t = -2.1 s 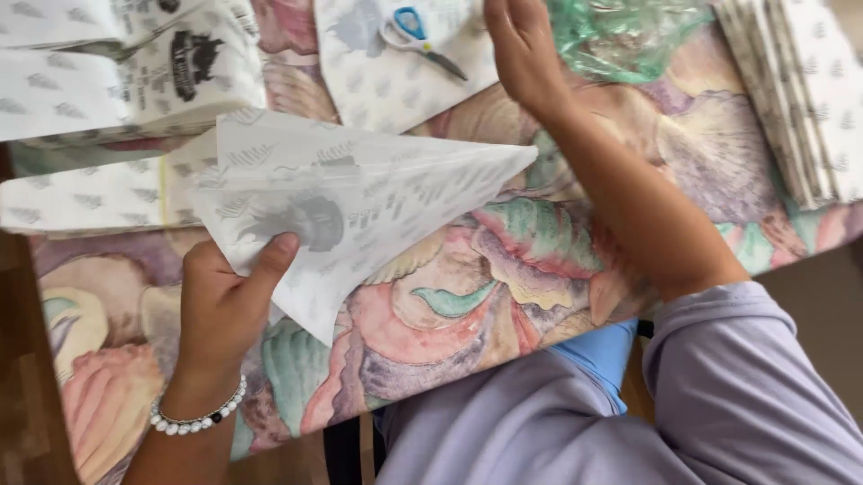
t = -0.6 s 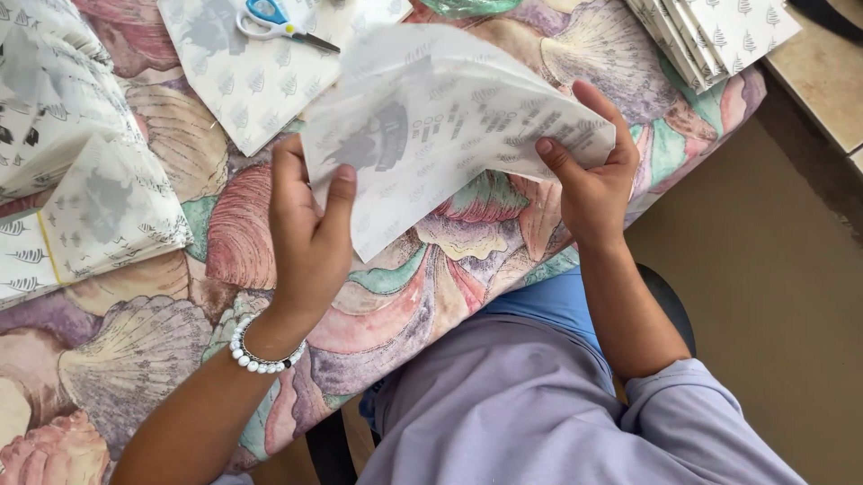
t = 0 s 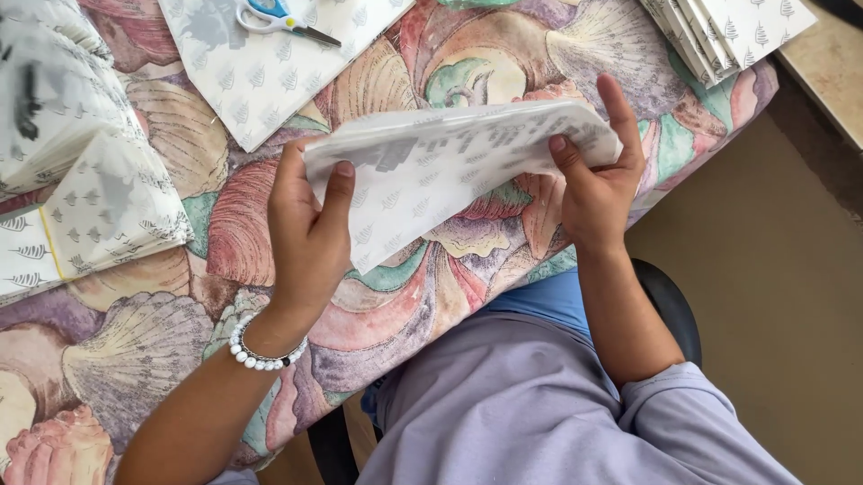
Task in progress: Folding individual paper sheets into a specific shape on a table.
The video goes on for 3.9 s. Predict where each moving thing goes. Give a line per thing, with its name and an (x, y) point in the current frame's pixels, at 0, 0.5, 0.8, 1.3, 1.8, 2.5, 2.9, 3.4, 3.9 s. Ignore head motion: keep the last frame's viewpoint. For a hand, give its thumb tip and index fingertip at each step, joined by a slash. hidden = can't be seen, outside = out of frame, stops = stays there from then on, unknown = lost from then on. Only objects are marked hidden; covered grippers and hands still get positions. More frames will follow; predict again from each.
white printed paper sheet: (445, 164) (443, 144) (454, 151) (428, 136) (469, 178) (464, 158) (446, 151) (449, 148) (456, 145)
left hand: (346, 160)/(344, 147) (345, 165)/(346, 156) (352, 171)/(354, 164) (321, 147)/(304, 178) (369, 176)/(361, 152) (353, 179)/(355, 150) (338, 157)/(337, 148) (318, 152)/(323, 150) (331, 157)/(337, 167)
right hand: (555, 137)/(604, 82) (565, 150)/(605, 93) (549, 152)/(595, 97) (531, 144)/(563, 101) (548, 146)/(581, 114) (521, 167)/(556, 125) (505, 171)/(537, 146) (522, 157)/(546, 140) (517, 163)/(545, 141)

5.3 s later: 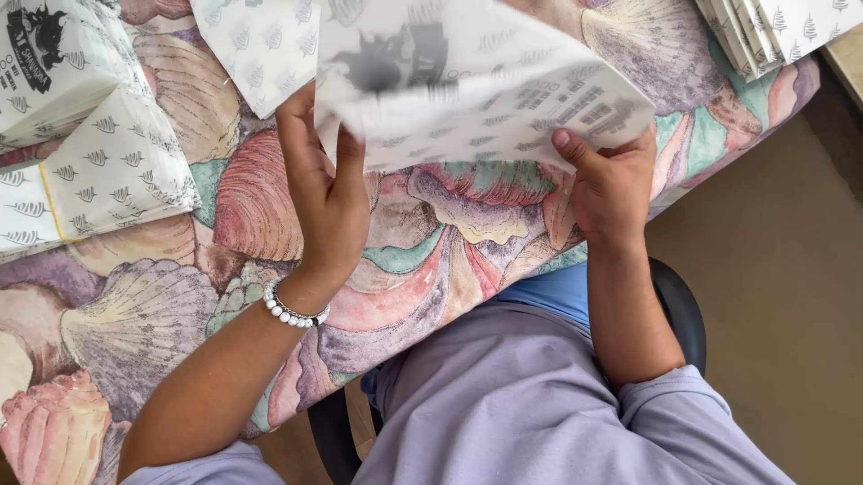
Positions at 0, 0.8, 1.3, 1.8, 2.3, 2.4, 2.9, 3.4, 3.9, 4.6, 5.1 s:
white printed paper sheet: (465, 88) (463, 90) (470, 103) (467, 96) (453, 96) (451, 99) (458, 147) (457, 206) stops
left hand: (348, 125)/(334, 92) (370, 115)/(376, 85) (335, 115)/(341, 136) (340, 120)/(348, 126) (340, 124)/(346, 118) (339, 126)/(347, 120) (341, 179)/(348, 203) (361, 142)/(362, 119) (343, 127)/(347, 147) (346, 129)/(352, 140) (350, 131)/(354, 143)
right hand: (552, 135)/(572, 101) (576, 138)/(598, 129) (556, 144)/(572, 128) (566, 149)/(604, 107) (526, 51)/(534, 39) (526, 46)/(531, 42) (517, 47)/(518, 65) (430, 117)/(429, 125) (441, 116)/(414, 119) (454, 123)/(401, 131) (444, 129)/(390, 131)

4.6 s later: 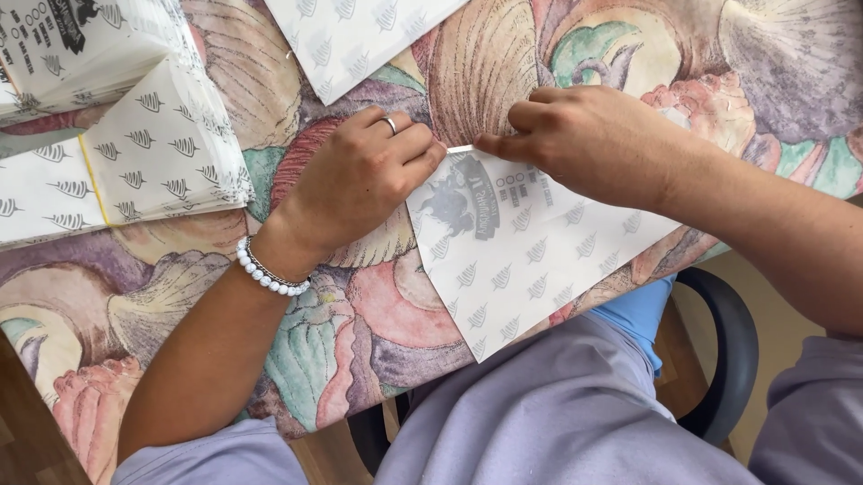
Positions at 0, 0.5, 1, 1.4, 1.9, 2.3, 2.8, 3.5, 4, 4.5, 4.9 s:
white printed paper sheet: (529, 232) (532, 233) (535, 232) (539, 239) (553, 227) (550, 228) (551, 228) (553, 228) (560, 226) (552, 228) (546, 230)
left hand: (424, 139)/(429, 153) (429, 142)/(431, 156) (407, 151)/(398, 166) (457, 192)/(485, 151) (459, 196)/(482, 146) (458, 202)/(486, 145) (458, 202)/(497, 151) (461, 200)/(509, 148) (458, 199)/(512, 147) (464, 201)/(506, 150) (467, 200)/(517, 139)
right hand: (543, 138)/(479, 139) (531, 145)/(468, 140) (529, 145)/(464, 140) (515, 157)/(484, 150) (625, 113)/(595, 112) (664, 127)/(578, 115) (648, 141)/(575, 133) (642, 135)/(546, 137) (624, 140)/(624, 134) (700, 115)/(666, 106) (639, 138)/(591, 123)

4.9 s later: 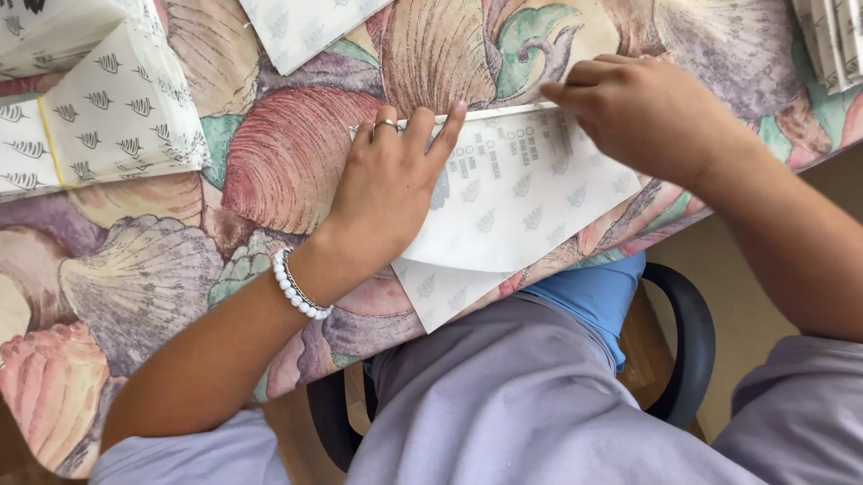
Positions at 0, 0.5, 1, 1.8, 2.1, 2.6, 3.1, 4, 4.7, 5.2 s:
white printed paper sheet: (492, 195) (496, 195) (495, 198) (499, 196) (494, 197) (485, 200) (477, 206) (478, 203) (484, 196) (540, 160)
left hand: (415, 164)/(460, 102) (429, 167)/(475, 111) (450, 156)/(495, 101) (450, 160)/(498, 105) (445, 156)/(495, 109) (433, 152)/(469, 108) (406, 166)/(422, 109) (406, 167)/(432, 125) (484, 161)/(477, 112) (489, 124)/(473, 116)
right hand: (577, 105)/(534, 92) (585, 111)/(555, 97) (603, 108)/(549, 96) (565, 112)/(587, 116) (593, 109)/(614, 113) (541, 122)/(528, 105) (465, 136)/(451, 128) (490, 130)/(482, 124) (587, 112)/(589, 119) (623, 94)/outside

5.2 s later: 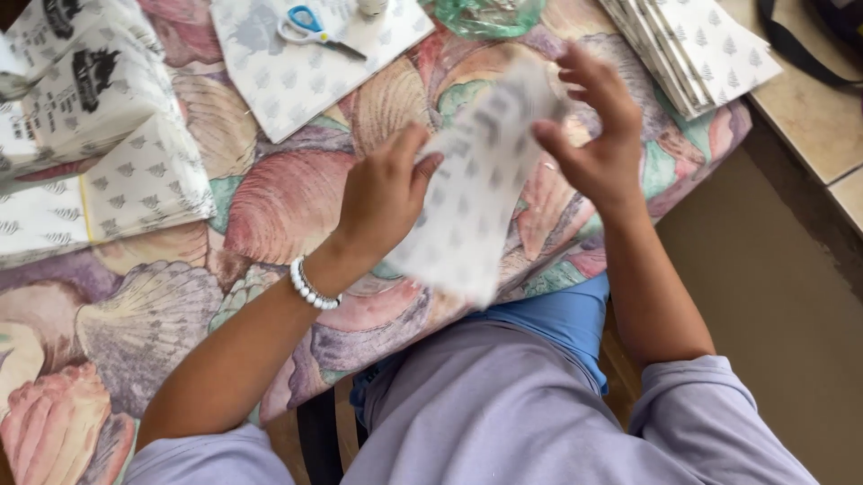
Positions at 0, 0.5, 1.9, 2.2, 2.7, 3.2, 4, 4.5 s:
white printed paper sheet: (479, 182) (406, 103) (427, 164) (447, 178) (445, 188) (440, 185) (446, 191) (449, 190)
left hand: (437, 159)/(424, 155) (334, 149)/(326, 141) (337, 168)/(339, 168) (354, 204)/(357, 198) (360, 234)/(365, 235) (356, 234)/(360, 236) (356, 239)/(367, 239) (361, 237)/(372, 230)
right hand: (523, 127)/(552, 60) (448, 139)/(452, 114) (433, 241)/(416, 241) (430, 254)/(410, 241) (422, 252)/(412, 247) (422, 224)/(416, 226) (488, 214)/(469, 214) (505, 209)/(487, 208)

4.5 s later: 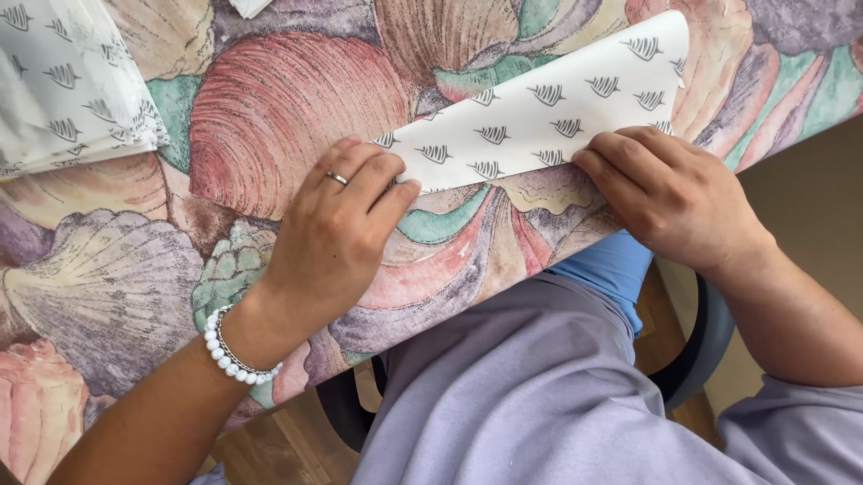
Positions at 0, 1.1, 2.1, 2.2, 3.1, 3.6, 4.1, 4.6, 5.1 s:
left hand: (396, 189)/(412, 180) (385, 189)/(406, 196) (385, 198)/(445, 173) (375, 202)/(476, 164) (409, 192)/(457, 176) (421, 180)/(460, 156) (411, 187)/(480, 147) (407, 185)/(478, 149) (419, 194)/(511, 161)
right hand: (610, 154)/(580, 149) (590, 160)/(571, 154) (639, 48)/(592, 41) (704, 26)/(659, 27) (622, 154)/(601, 147) (609, 173)/(551, 159) (492, 164)/(481, 98) (616, 44)/(610, 25) (623, 164)/(602, 160)

